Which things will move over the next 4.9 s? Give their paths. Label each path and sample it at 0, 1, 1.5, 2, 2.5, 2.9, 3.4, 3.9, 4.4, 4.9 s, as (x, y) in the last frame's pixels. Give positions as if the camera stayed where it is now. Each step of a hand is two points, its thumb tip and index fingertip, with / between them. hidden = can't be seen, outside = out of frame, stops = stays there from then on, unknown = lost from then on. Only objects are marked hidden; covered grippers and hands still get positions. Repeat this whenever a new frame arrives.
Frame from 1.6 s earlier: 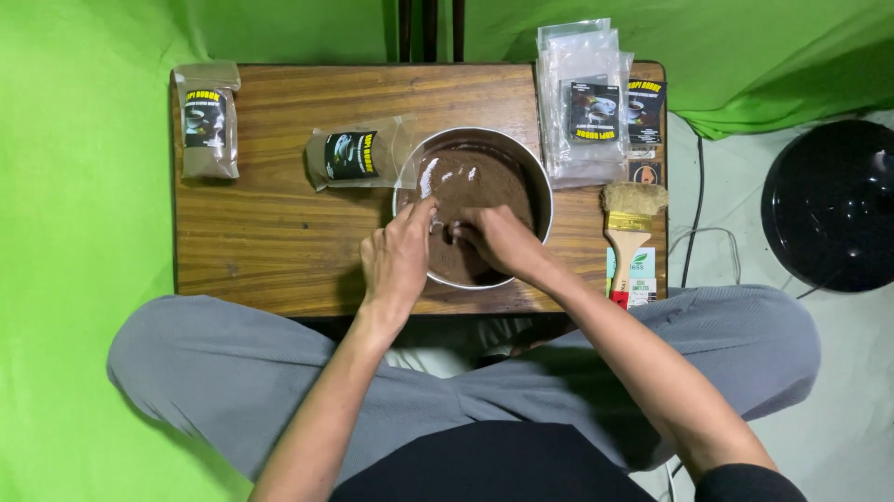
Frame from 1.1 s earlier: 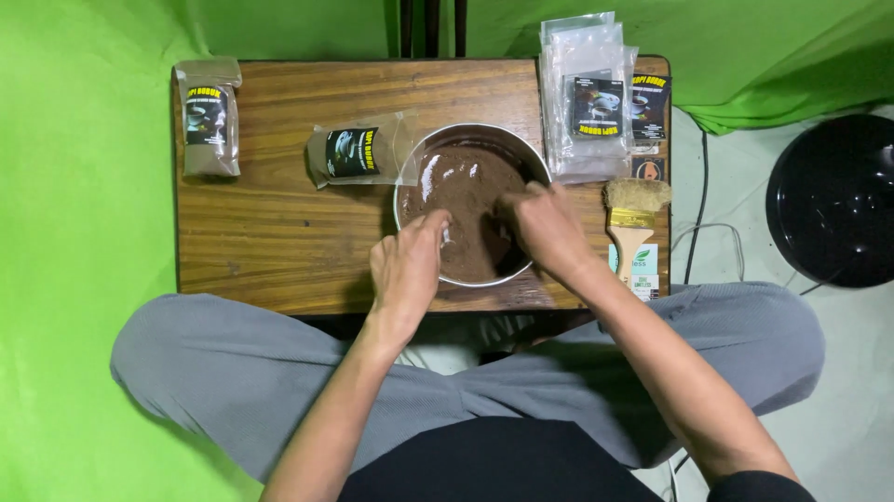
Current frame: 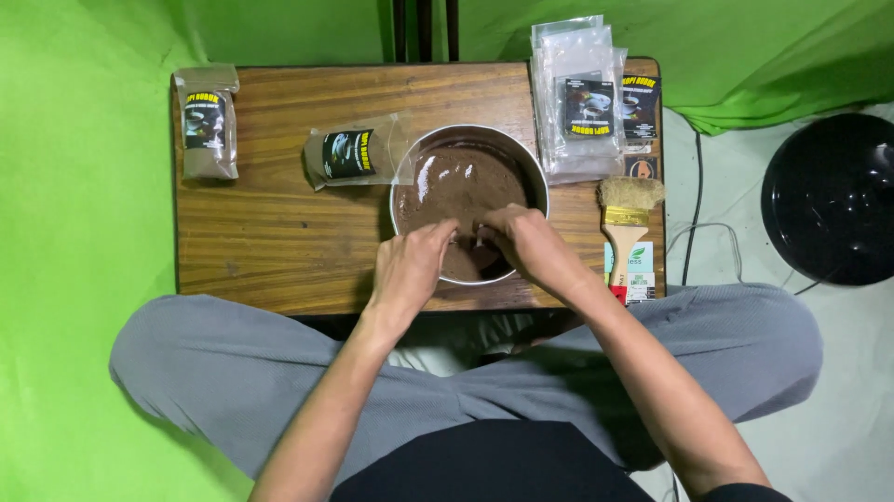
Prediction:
round metal pot of brown powder: (469, 205) (469, 205) (469, 205) (469, 205) (469, 205) (473, 210) (459, 177) (438, 141) stops
open labeled pouch of brown powder: (355, 153) (355, 153) (355, 153) (355, 153) (355, 153) (360, 161) (349, 200) (387, 265) (445, 254) (446, 237)
small white plastic spoon: hidden (448, 221) (438, 216) (401, 153) stops
small white plastic spoon: (481, 237) (479, 225) (489, 232) (492, 226) (472, 166) stops
left hand: (447, 234)/(459, 227) (446, 224)/(455, 213) (431, 210)/(434, 196) (437, 217)/(425, 197) (360, 215)/(355, 168) (362, 197)/(350, 145) (351, 215)/(332, 181) (397, 288)/(394, 243) (413, 263)/(420, 249) (409, 244)/(419, 234)
right hand: (487, 237)/(485, 240) (491, 224)/(482, 224) (500, 232)/(494, 223) (500, 227)/(497, 220) (510, 228)/(510, 203) (518, 229)/(516, 221) (522, 207)/(526, 170) (444, 252)/(438, 224) (477, 246)/(465, 238) (480, 241)/(474, 234)

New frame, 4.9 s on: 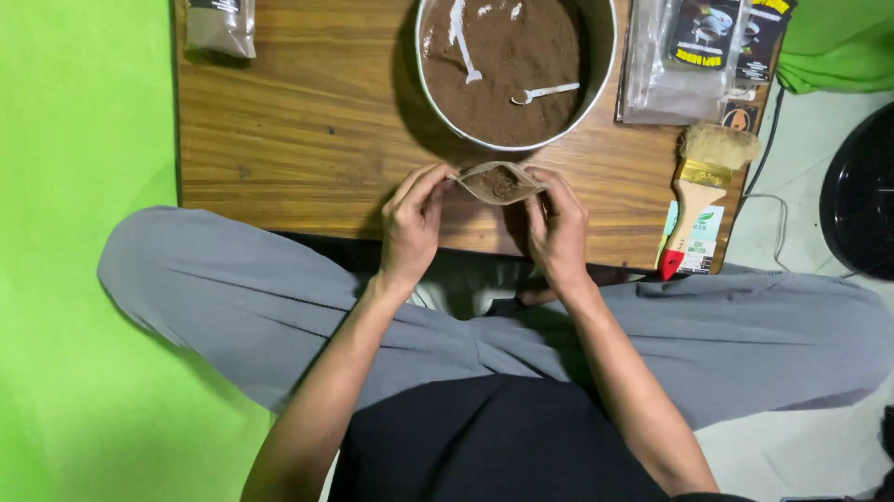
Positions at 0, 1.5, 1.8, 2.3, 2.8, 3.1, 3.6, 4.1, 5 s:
open labeled pouch of brown powder: (499, 184) (507, 195) (502, 194) (497, 201) (502, 193) (513, 195) (495, 187) (501, 197) (486, 195)
left hand: (443, 180)/(458, 169) (451, 187)/(463, 174) (449, 191)/(461, 179) (445, 192)/(459, 180) (449, 188)/(462, 174) (453, 181)/(468, 170) (444, 181)/(456, 169) (442, 179)/(458, 169) (451, 200)/(456, 171)
right hand: (527, 186)/(522, 177) (530, 184)/(523, 177) (533, 191)/(520, 179) (533, 198)/(522, 182) (531, 195)/(524, 180) (536, 189)/(525, 183) (526, 189)/(514, 172) (529, 199)/(512, 181) (516, 194)/(502, 185)

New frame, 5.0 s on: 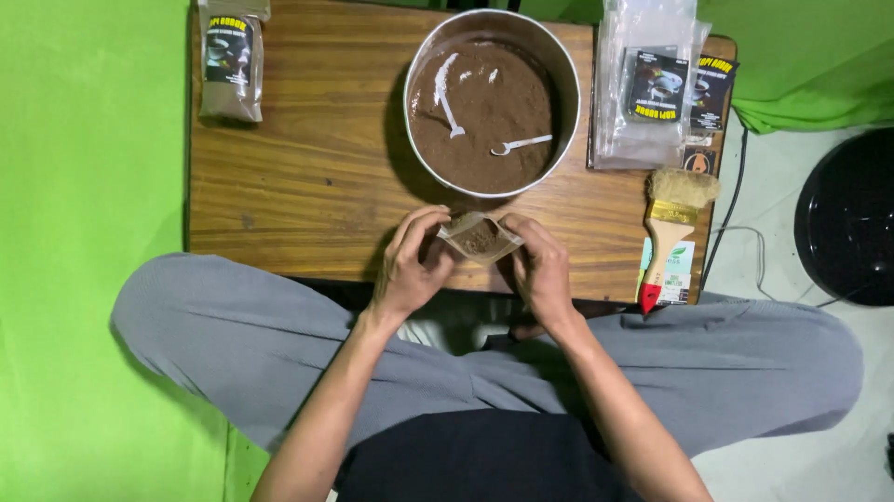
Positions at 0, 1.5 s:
round metal pot of brown powder: (492, 103) (502, 176)
open labeled pouch of brown powder: (479, 237) (389, 206)
left hand: (448, 242)/(452, 215) (419, 208)/(387, 174)
right hand: (508, 235)/(495, 227) (553, 205)/(544, 205)

